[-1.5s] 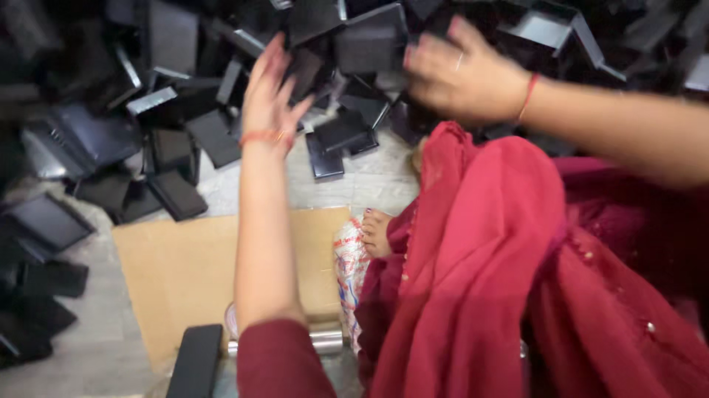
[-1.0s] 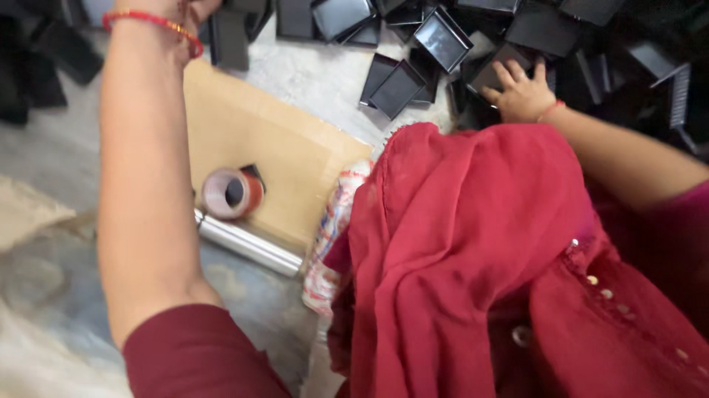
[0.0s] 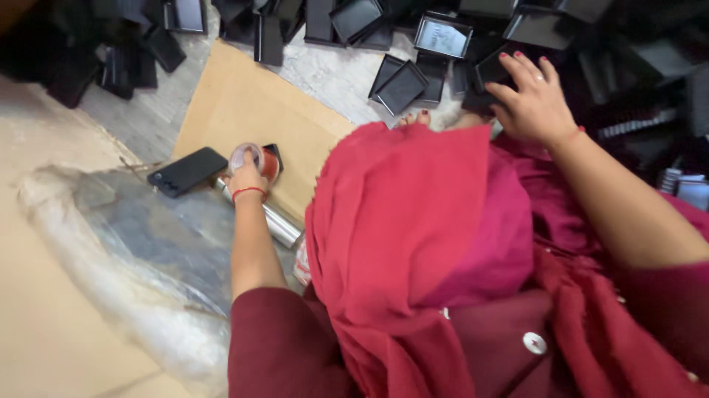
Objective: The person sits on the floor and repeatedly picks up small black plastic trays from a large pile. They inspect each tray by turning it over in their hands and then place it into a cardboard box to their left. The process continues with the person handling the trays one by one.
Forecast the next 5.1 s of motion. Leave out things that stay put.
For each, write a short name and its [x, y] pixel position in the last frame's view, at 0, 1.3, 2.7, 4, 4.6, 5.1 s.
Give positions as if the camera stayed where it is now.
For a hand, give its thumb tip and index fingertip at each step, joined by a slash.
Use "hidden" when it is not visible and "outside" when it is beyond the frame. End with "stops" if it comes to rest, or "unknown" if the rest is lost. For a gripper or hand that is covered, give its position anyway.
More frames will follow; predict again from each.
roll of brown tape: [255, 164] [222, 132] stops
steel water bottle: [271, 219] [271, 194] [220, 189] stops
black plastic tray: hidden hidden hidden outside [364, 62] [326, 121]
black plastic tray: hidden hidden hidden outside [708, 202] outside
left hand: [259, 177]/[245, 146] [306, 213]/[300, 186] [293, 163]/[278, 171] outside outside [345, 86]/[299, 28]
right hand: [496, 111]/[490, 88] [529, 40]/[509, 31] [527, 56]/[526, 39] outside outside [708, 190]/outside

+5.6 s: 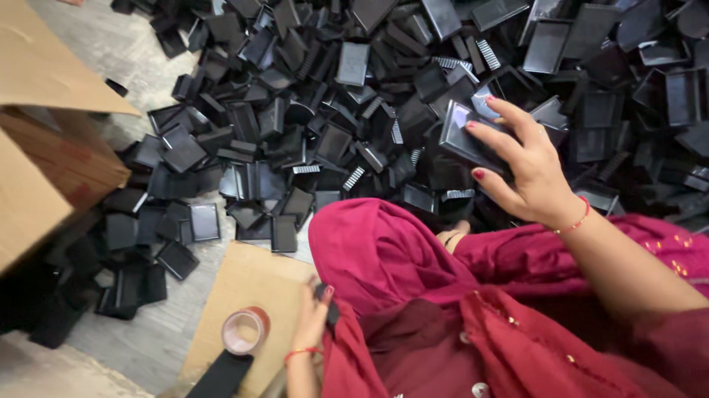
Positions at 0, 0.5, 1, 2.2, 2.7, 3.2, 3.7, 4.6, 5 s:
open brown cardboard box: [47, 155] [47, 155] [47, 155] [47, 155] [47, 155] [13, 170] [25, 194] [111, 185] [111, 185]
black plastic tray: [327, 303] [338, 230] [515, 223] [488, 238] hidden hidden hidden hidden hidden
black plastic tray: [474, 137] [487, 208] [552, 208] [489, 253] hidden hidden hidden hidden hidden
left hand: [333, 289]/[308, 271] [345, 220]/[308, 195] [517, 204]/[486, 171] [485, 234]/[457, 218] [6, 130]/[8, 123] outside outside [209, 193]/[197, 216] [284, 143]/[265, 142]
right hand: [480, 171]/[477, 127] [503, 232]/[497, 191] [560, 225]/[551, 192] [492, 266]/[487, 240] [473, 273]/[463, 246] [513, 275]/[506, 243] [495, 269]/[486, 245] [535, 272]/[528, 246] [506, 215]/[497, 179]

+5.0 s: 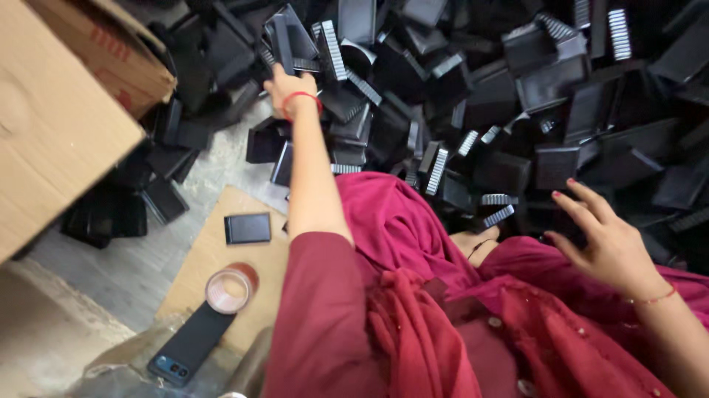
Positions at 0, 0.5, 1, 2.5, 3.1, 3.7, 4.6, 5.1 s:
black plastic tray: hidden hidden hidden hidden [420, 133] [625, 152] [524, 209] [522, 210]
black plastic tray: hidden hidden hidden hidden [394, 147] [511, 113] [468, 190] hidden
left hand: [306, 75]/[283, 68] [470, 75]/[473, 59] [246, 188]/[192, 236] [301, 109]/[315, 115] [402, 129]/[412, 136] [510, 100]/[480, 78] [473, 177]/[459, 144] [542, 166]/[551, 155]
right hand: [550, 239]/[556, 197] [482, 184]/[492, 139] [382, 172]/[380, 137] [359, 145]/[375, 79] [432, 161]/[438, 128] [640, 170]/[654, 147] [546, 221]/[516, 204] [539, 223]/[523, 205]

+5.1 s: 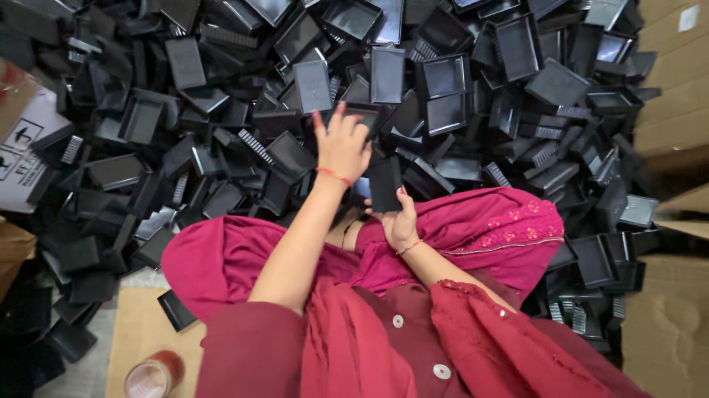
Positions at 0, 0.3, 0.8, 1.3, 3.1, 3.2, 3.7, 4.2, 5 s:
black plastic tray: [385, 185] [371, 184] [330, 223] [315, 240] hidden hidden hidden hidden hidden
black plastic tray: [357, 117] [335, 198] [316, 239] [303, 255] hidden hidden hidden hidden hidden
left hand: [367, 145]/[364, 134] [304, 188]/[313, 174] [320, 237]/[301, 193] [315, 259]/[292, 211] unknown
right hand: [402, 189]/[386, 181] [381, 201]/[371, 184] [345, 238]/[335, 210] [332, 269]/[317, 239] [390, 204]/[391, 169] [395, 206]/[397, 171] [389, 204]/[392, 197] [386, 194]/[383, 165] [375, 205]/[385, 165]

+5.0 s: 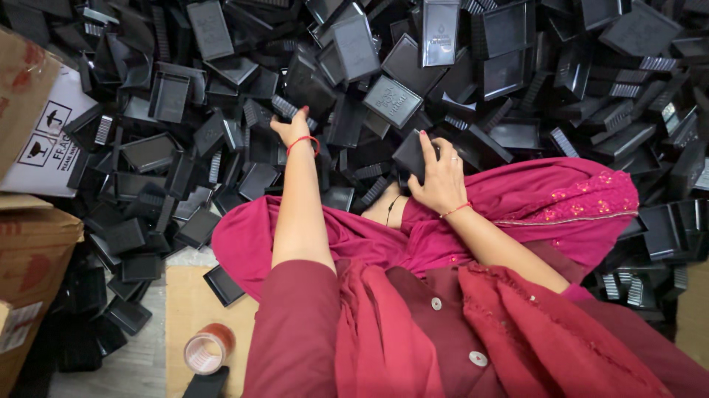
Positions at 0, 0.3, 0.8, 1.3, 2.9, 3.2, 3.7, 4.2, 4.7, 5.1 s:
black plastic tray: [412, 156] [410, 152] [377, 183] [367, 200] hidden hidden hidden hidden hidden hidden
black plastic tray: [290, 111] [308, 150] [357, 196] [345, 209] hidden hidden hidden hidden hidden hidden
black plastic tray with embossed logo: [392, 101] [392, 101] [392, 101] [392, 101] [392, 101] [387, 89] [422, 159] [389, 164] [370, 198] [370, 207]
black plastic tray: hidden hidden hidden hidden hidden hidden [342, 107] [372, 169] [363, 202] [364, 210]
left hand: [303, 97]/[270, 103] [337, 154]/[302, 134] [386, 210]/[352, 158] [385, 227]/[347, 171] [70, 219]/[43, 222] [294, 185]/[281, 174] [352, 123]/[329, 97] [383, 191]/[368, 164] [374, 210]/[350, 165] [369, 210]/[351, 178]
right hand: [413, 177]/[424, 133] [407, 176]/[406, 146] [397, 201]/[385, 171] [392, 217]/[376, 190] [404, 169]/[402, 146] [389, 124]/[384, 84] [441, 151]/[422, 140] [396, 179]/[399, 143] [395, 210]/[376, 180] [382, 239]/[376, 188]

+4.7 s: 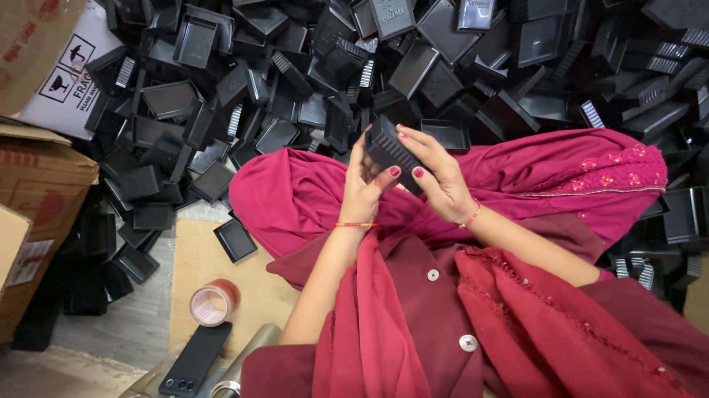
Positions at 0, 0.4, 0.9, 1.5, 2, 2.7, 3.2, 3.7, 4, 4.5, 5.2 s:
black plastic tray with embossed logo: [397, 153] [394, 164] [399, 177] [392, 191] [381, 193] hidden hidden hidden hidden hidden hidden
black plastic tray: [384, 161] [385, 172] [391, 189] [388, 196] [381, 202] hidden hidden hidden hidden hidden hidden
left hand: [395, 172]/[373, 127] [389, 173]/[371, 141] [390, 191]/[375, 158] [385, 193]/[369, 163] [387, 195]/[352, 189] [195, 151]/[160, 140] [389, 181]/[381, 168] [387, 175]/[376, 167] [386, 175]/[375, 171] [406, 187]/[398, 167] [402, 179]/[387, 179]
right hand: [418, 171]/[402, 139] [401, 199]/[401, 146] [415, 182]/[403, 156] [404, 218]/[395, 177] [403, 212]/[400, 190] [402, 206]/[386, 191] [521, 261]/[541, 256] [542, 323]/[583, 318] [527, 335]/[572, 326] [495, 311]/[546, 287] [453, 32]/outside

